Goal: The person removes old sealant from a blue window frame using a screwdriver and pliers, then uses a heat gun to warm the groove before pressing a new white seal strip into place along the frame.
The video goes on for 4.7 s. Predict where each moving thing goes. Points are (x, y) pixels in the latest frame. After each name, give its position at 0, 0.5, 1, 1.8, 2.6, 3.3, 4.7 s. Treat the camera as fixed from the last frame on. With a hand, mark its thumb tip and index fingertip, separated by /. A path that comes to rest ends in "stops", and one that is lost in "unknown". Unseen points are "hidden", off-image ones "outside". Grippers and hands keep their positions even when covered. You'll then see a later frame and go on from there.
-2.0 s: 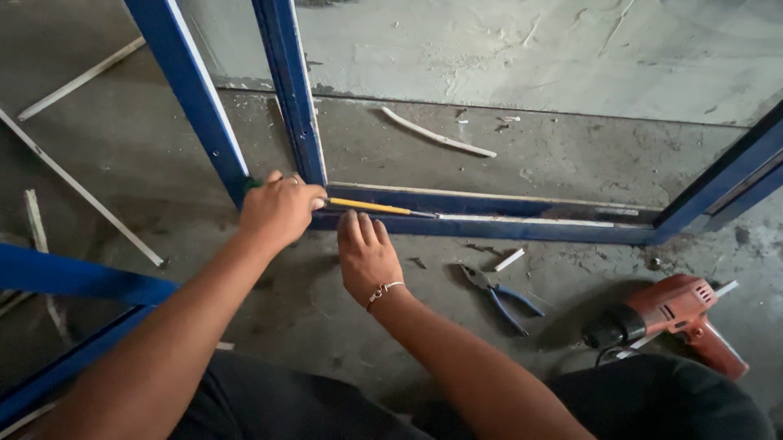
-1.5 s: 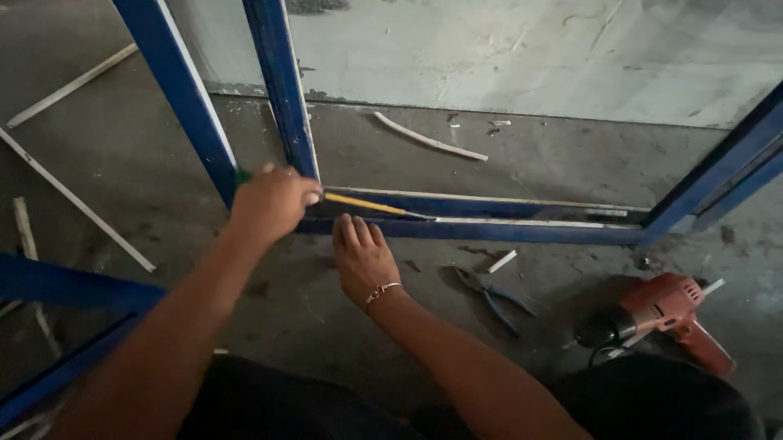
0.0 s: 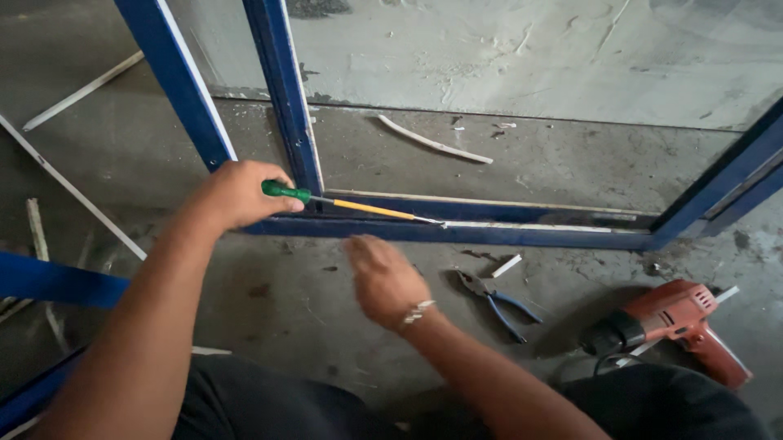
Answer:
green-handled screwdriver with yellow shaft: (347, 204) (352, 210) (347, 205) (360, 197) (359, 199) (355, 226) (372, 269)
blue window frame: (447, 233) (447, 233) (447, 233) (457, 238) stops
left hand: (303, 208)/(291, 187) (305, 209)/(298, 195) (260, 187)/(279, 172) (290, 222)/(268, 220) (291, 222)/(274, 224) (267, 232)/(264, 218) (283, 228)/(270, 228)
right hand: (363, 271)/(350, 239) (320, 266)/(317, 222) (262, 206)/(266, 160) (270, 171)/(274, 170) (259, 175)/(271, 174) (255, 229)/(278, 222) (284, 320)/(315, 308)

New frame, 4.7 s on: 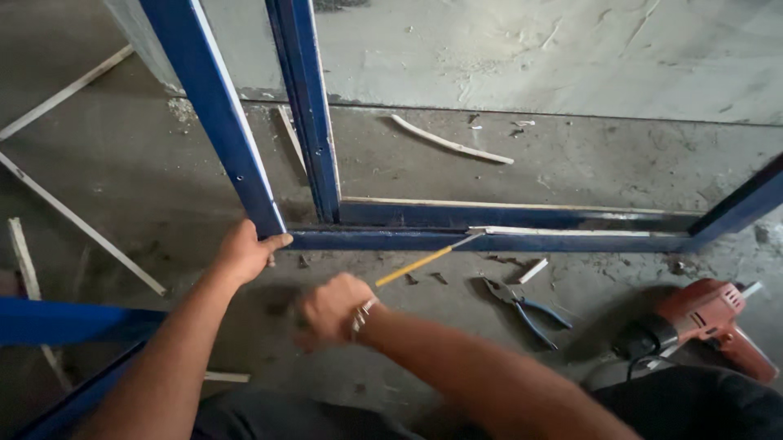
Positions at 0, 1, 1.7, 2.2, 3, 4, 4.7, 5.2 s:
green-handled screwdriver with yellow shaft: (389, 277) (639, 285) (505, 313) (493, 312) (625, 291) (565, 328) (626, 221) (604, 263)
blue window frame: (477, 241) (494, 235) stops
left hand: (291, 237)/(276, 237) (405, 254)/(381, 240) (578, 357)/(624, 318) (598, 354)/(593, 334) (459, 246)/(454, 225) (454, 230)/(455, 210) (474, 229)/(469, 214) (478, 223)/(467, 214)
right hand: (300, 337)/(330, 322) (709, 317)/(712, 296) (616, 373)/(589, 347) (610, 377)/(582, 356) (662, 322)/(652, 298) (580, 379)/(576, 326) (688, 242)/(661, 221) (647, 300)/(618, 262)

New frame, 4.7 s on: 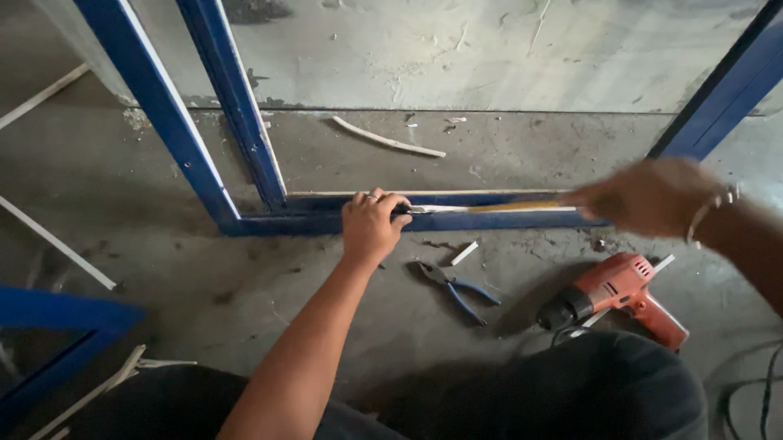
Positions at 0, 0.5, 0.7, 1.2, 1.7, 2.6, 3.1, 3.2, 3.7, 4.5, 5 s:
green-handled screwdriver with yellow shaft: (544, 204) (533, 245) (521, 260) (487, 278) (447, 299) (364, 278) (329, 241) (328, 239) (321, 228) (313, 225) (319, 222)
left hand: (411, 219)/(405, 205) (415, 213)/(406, 206) (414, 210)/(406, 205) (415, 208)/(408, 204) (415, 206)/(409, 203) (372, 278)/(349, 254) (325, 254)/(318, 250) (323, 250)/(316, 247) (313, 240)/(303, 231) (302, 236)/(294, 229) (311, 230)/(303, 225)
right hand: (594, 218)/(575, 202) (571, 277)/(545, 244) (551, 286)/(540, 269) (499, 306)/(504, 297) (455, 326)/(446, 331) (349, 296)/(337, 303) (442, 216)/(442, 206) (443, 216)/(442, 208) (441, 209)/(444, 203) (413, 252)/(418, 220) (400, 260)/(402, 216)

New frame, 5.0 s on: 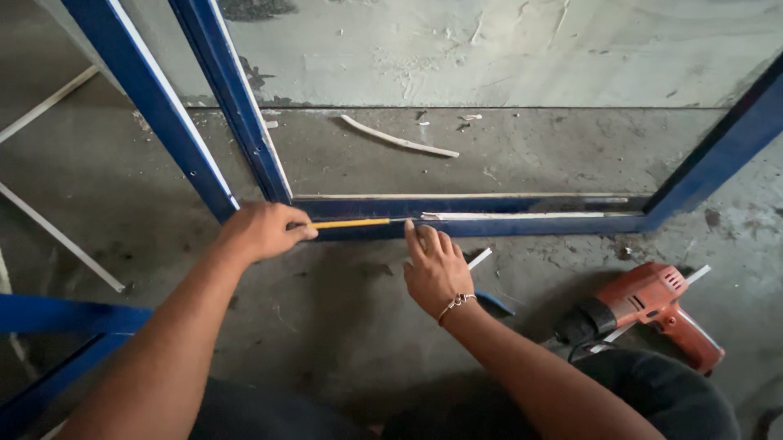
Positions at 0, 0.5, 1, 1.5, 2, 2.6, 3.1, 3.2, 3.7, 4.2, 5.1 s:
green-handled screwdriver with yellow shaft: (324, 225) (348, 218) (425, 231) (379, 229) (388, 222) (437, 214) (445, 198) (452, 187) (464, 201) (478, 222) (483, 228)
blue window frame: (440, 227) (440, 227) (440, 227) (440, 227) (440, 227) (428, 228) (427, 231) (426, 229) (429, 229) (427, 228) (419, 264)
left hand: (316, 233)/(308, 227) (343, 222)/(334, 217) (412, 238)/(403, 232) (370, 238)/(357, 232) (376, 228)/(365, 225) (432, 220)/(415, 217) (443, 204)/(428, 203) (446, 195)/(425, 188) (465, 203)/(446, 205) (477, 224)/(458, 223) (479, 235)/(463, 234)
right hand: (407, 265)/(409, 220) (410, 267)/(409, 221) (408, 269)/(409, 237) (407, 270)/(408, 225) (692, 182)/(713, 174) (643, 201)/(666, 188) (637, 202)/(664, 191) (635, 202)/(662, 192) (635, 202)/(661, 188) (629, 200)/(653, 189) (629, 198)/(653, 181)

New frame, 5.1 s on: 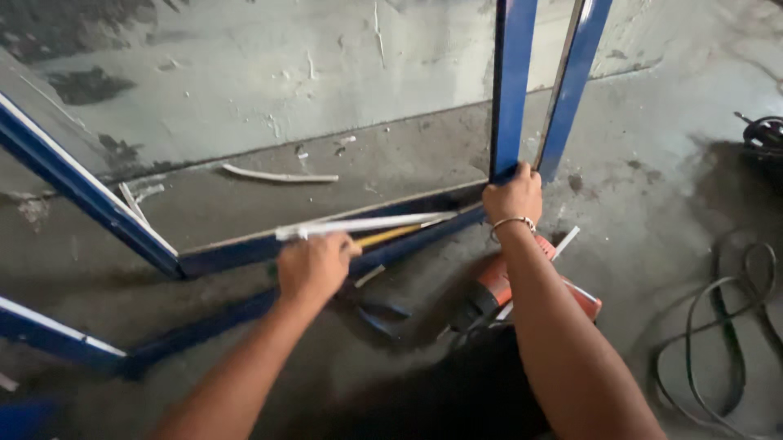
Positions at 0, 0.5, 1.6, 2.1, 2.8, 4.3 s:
green-handled screwdriver with yellow shaft: (363, 242) (443, 130) (388, 145) (356, 255) (330, 201) (272, 251)
blue window frame: (321, 288) (313, 286) (307, 283) (312, 291) (307, 287) (297, 255)
long white seal strip: (365, 224) (447, 167) (398, 165) (381, 251) (349, 205) (321, 216)
left hand: (359, 250)/(347, 252) (463, 138)/(475, 127) (384, 155)/(376, 154) (358, 268)/(346, 276) (330, 216)/(322, 221) (273, 262)/(261, 259)
right hand: (498, 182)/(515, 163) (498, 186)/(514, 170) (475, 176)/(507, 176) (473, 174)/(507, 175) (472, 175)/(506, 173) (489, 163)/(522, 159)

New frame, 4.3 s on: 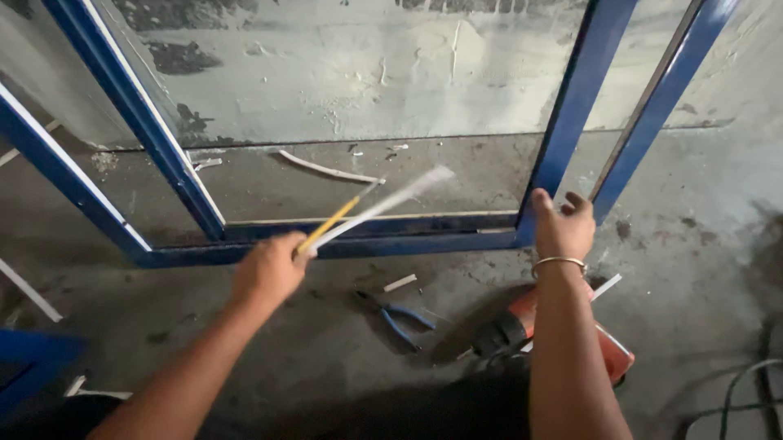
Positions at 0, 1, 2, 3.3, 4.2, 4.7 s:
green-handled screwdriver with yellow shaft: (312, 240) (380, 245) (384, 234) (379, 235) (384, 233) (390, 230)
long white seal strip: (365, 215) (343, 193) stops
left hand: (311, 250)/(299, 245) (360, 245)/(362, 240) (365, 235)/(367, 229) (339, 244)/(328, 222) (348, 238)/(335, 217) (352, 237)/(339, 221)
right hand: (538, 193)/(572, 196) (541, 192)/(543, 184) stops

